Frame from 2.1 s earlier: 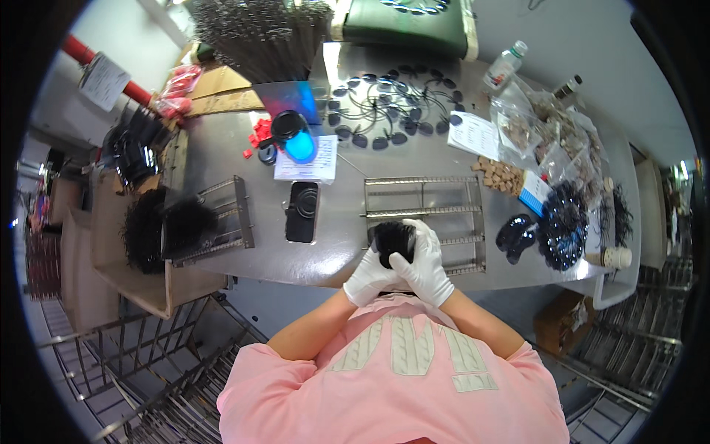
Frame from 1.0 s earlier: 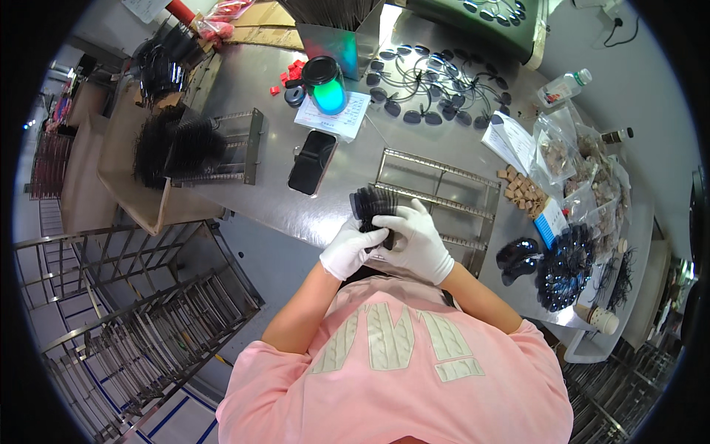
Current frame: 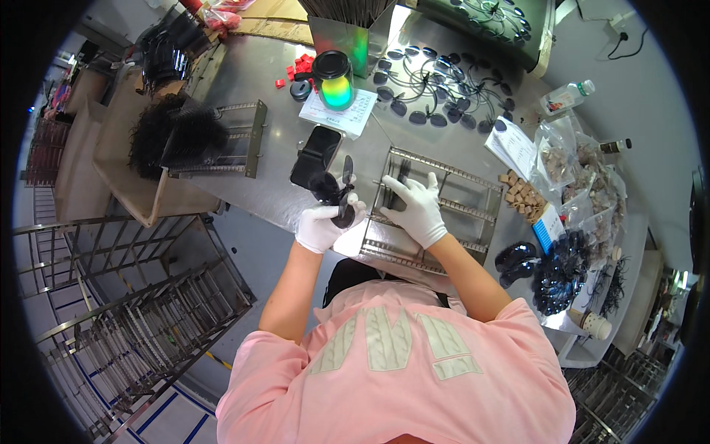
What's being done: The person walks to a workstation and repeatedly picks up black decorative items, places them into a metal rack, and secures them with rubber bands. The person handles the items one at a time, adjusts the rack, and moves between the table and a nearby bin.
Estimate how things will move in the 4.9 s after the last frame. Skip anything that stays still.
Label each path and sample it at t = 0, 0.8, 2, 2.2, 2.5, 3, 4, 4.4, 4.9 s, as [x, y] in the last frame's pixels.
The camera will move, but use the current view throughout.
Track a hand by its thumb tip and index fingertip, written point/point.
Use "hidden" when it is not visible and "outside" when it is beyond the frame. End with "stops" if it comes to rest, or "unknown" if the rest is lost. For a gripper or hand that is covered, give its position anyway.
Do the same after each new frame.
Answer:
stack of dark lenses: [335, 194] [416, 219] [431, 190] [424, 188] [438, 195] [455, 198] [435, 193] [426, 191] [426, 191]
black spoked wheel of lenses: [491, 18] [491, 18] [491, 18] [491, 18] [491, 18] [491, 18] [492, 50] [499, 68] [372, 131]
left hand: [332, 210]/[351, 180] [407, 246]/[418, 230] [394, 200]/[404, 162] [393, 203]/[403, 162] [388, 204]/[398, 160] [428, 221]/[453, 184] [438, 216]/[444, 177] [455, 146]/[422, 97] [337, 151]/[324, 115]
right hand: [387, 211]/[387, 179] [408, 268]/[400, 228] [404, 211]/[414, 189] [402, 214]/[412, 190] [422, 226]/[431, 193] [435, 229]/[448, 199] [480, 72]/[483, 67] [483, 137]/[479, 131] [468, 91]/[468, 88]

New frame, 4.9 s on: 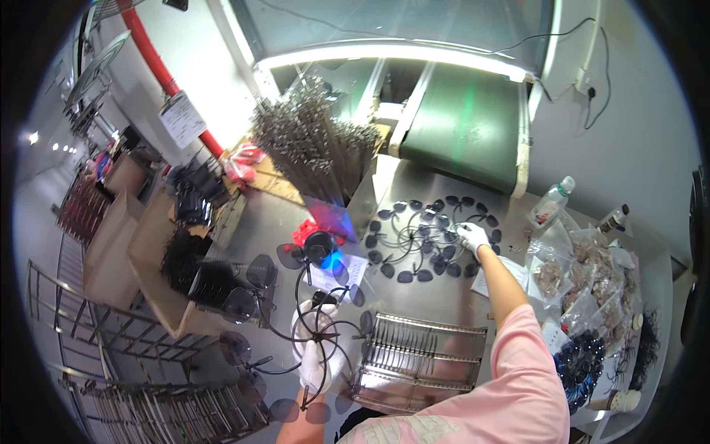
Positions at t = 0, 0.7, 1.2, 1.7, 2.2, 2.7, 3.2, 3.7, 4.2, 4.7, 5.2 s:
black spoked wheel of lenses: [316, 336] [355, 375] [287, 366] [250, 352] [261, 384] [274, 408] [301, 408] [286, 388] [281, 404] [284, 412] [280, 436]
black spoked wheel of lenses: [460, 231] [374, 354] [306, 342] [264, 335] [277, 361] [290, 379] [313, 376] [297, 361] [295, 373] [300, 381] [301, 399]
stack of dark lenses: hidden hidden hidden [311, 432] [340, 427] [360, 435] [381, 401] [404, 402] [385, 404] [355, 425] [354, 392]
left hand: [311, 333]/[305, 300] [372, 366]/[389, 333] [347, 361]/[325, 306] [272, 351]/[249, 305] [277, 375]/[283, 346] [287, 390]/[302, 382] [298, 399]/[295, 360] [305, 380]/[295, 341] [287, 387]/[304, 372] [297, 392]/[311, 392] [295, 409]/[316, 415]
right hand: [460, 229]/[460, 224] [390, 355]/[387, 347] [351, 392]/[348, 364] [315, 418]/[305, 415] [338, 419]/[333, 413] [354, 431]/[345, 420] [369, 411]/[351, 402] [383, 412]/[367, 397] [370, 406]/[365, 399] [359, 422]/[342, 413] [360, 398]/[333, 391]

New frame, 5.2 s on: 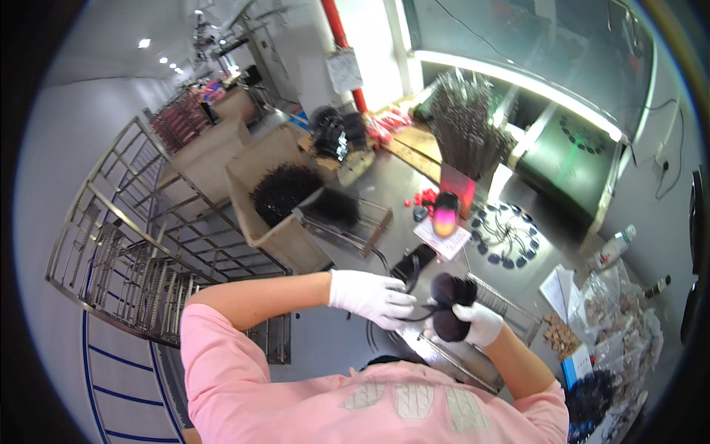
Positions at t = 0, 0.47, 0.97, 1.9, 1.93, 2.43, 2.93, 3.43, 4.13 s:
black spoked wheel of lenses: [397, 305] [309, 190] hidden hidden hidden hidden hidden hidden hidden
black spoked wheel of lenses: [397, 305] [309, 190] hidden hidden hidden hidden hidden hidden hidden
stack of dark lenses: [451, 305] [447, 297] [472, 306] [478, 319] [480, 320] [460, 327] [453, 323] [476, 329] [487, 345]
left hand: [384, 314]/[402, 324] [312, 232]/[315, 221] [465, 344]/[488, 307] [471, 348]/[481, 331] [472, 348]/[481, 331] [462, 336]/[464, 330] [449, 339]/[457, 325] [475, 341]/[483, 329] [482, 365]/[484, 364]
right hand: [458, 309]/[430, 304] [442, 315]/[437, 294] [454, 309]/[471, 302] [454, 359]/[469, 335] [456, 360]/[471, 336] [489, 339]/[501, 323] [497, 363]/[511, 333] [499, 359]/[511, 325] [467, 378]/[474, 344]

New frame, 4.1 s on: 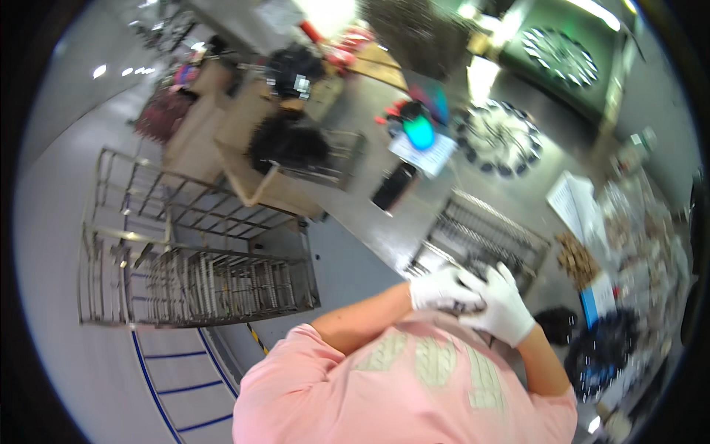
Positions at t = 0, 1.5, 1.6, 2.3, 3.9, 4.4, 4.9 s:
stack of dark lenses: [472, 283] [529, 258] [527, 258] [527, 267] [522, 259] stops
left hand: [475, 303]/[480, 301] [500, 249]/[513, 216] [506, 255]/[519, 221] [511, 272]/[534, 241] unknown
right hand: [457, 320]/[461, 279] [508, 273]/[519, 255] [508, 274]/[519, 255] [508, 290]/[525, 262] [406, 299]/[414, 274] [412, 308]/[420, 269] [465, 318]/[481, 305]

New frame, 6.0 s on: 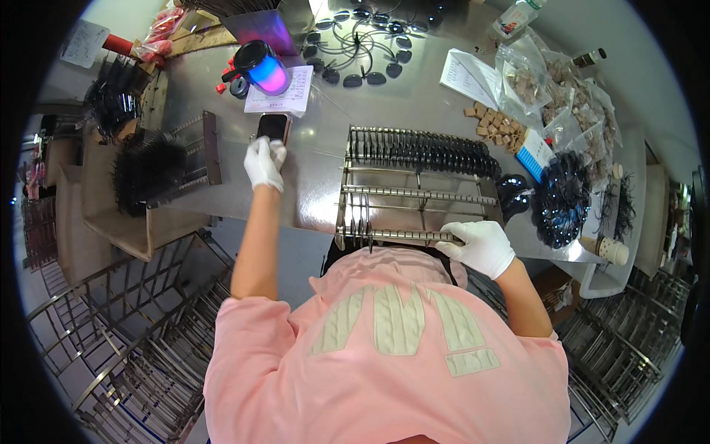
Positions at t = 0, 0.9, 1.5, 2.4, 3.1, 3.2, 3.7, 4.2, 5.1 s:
metal wire rack: [417, 189] [414, 185] [413, 185] [391, 180] [405, 170] [406, 173] [402, 162] stops
black spoked wheel of lenses: [356, 44] [356, 44] [356, 44] [356, 44] [356, 44] [356, 44] [356, 44] [371, 46] [343, 199]
black spoked wheel of lenses: [399, 11] [399, 11] [399, 11] [399, 11] [399, 11] [399, 11] [351, 53] [218, 187] [311, 235]
thin hooked metal rod: [266, 139] [307, 145] [299, 153] [369, 165] hidden hidden hidden hidden hidden
left hand: [263, 136]/[265, 136] [325, 147]/[324, 146] [280, 148]/[279, 146] [310, 139]/[309, 150] [337, 166]/[334, 155] [337, 169]/[334, 156] [383, 90]/[343, 57] [244, 198]/[194, 155] [320, 240]/[367, 128]
right hand: [439, 247]/[449, 233] [431, 241]/[444, 231] [431, 240]/[440, 227] [403, 236]/[413, 230] [432, 51]/[429, 45] [416, 27]/[413, 18] [427, 83]/[422, 76] [365, 33]/[364, 39] [355, 207]/[360, 198]

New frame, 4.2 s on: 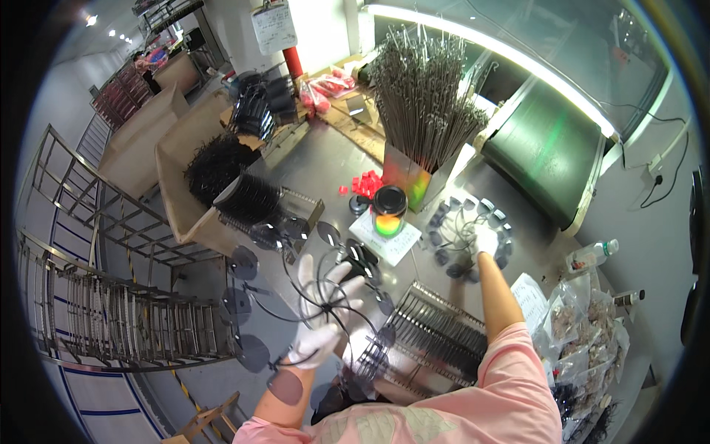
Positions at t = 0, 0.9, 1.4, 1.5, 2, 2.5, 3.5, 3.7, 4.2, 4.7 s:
black spoked wheel of lenses: [469, 235] [405, 374] [390, 303] [405, 280] [422, 337] [394, 347] [393, 317] [411, 330] [387, 342] [351, 356]
black spoked wheel of lenses: [324, 305] [383, 374] [389, 299] [404, 276] [423, 338] [395, 349] [393, 318] [412, 331] [388, 344] [351, 359]
stack of dark lenses: hidden hidden hidden [364, 392] [385, 428] [387, 437] [433, 435] [442, 417] [439, 408] [429, 390]
left hand: [337, 328]/[309, 252] [382, 396]/[446, 337] [393, 305]/[404, 267] [390, 314]/[415, 285] [399, 353]/[434, 354] [370, 369]/[387, 379] [386, 343]/[415, 314] [380, 347]/[419, 348] [367, 366]/[391, 378] [333, 381]/[347, 386]
right hand: [472, 222]/[468, 226] [411, 386]/[419, 385] [353, 414]/[367, 378] [353, 401]/[359, 377] [385, 422]/[387, 416] [395, 430]/[396, 425] [423, 431]/[426, 421] [431, 422]/[423, 395] [444, 408]/[413, 390] [429, 391]/[407, 381]

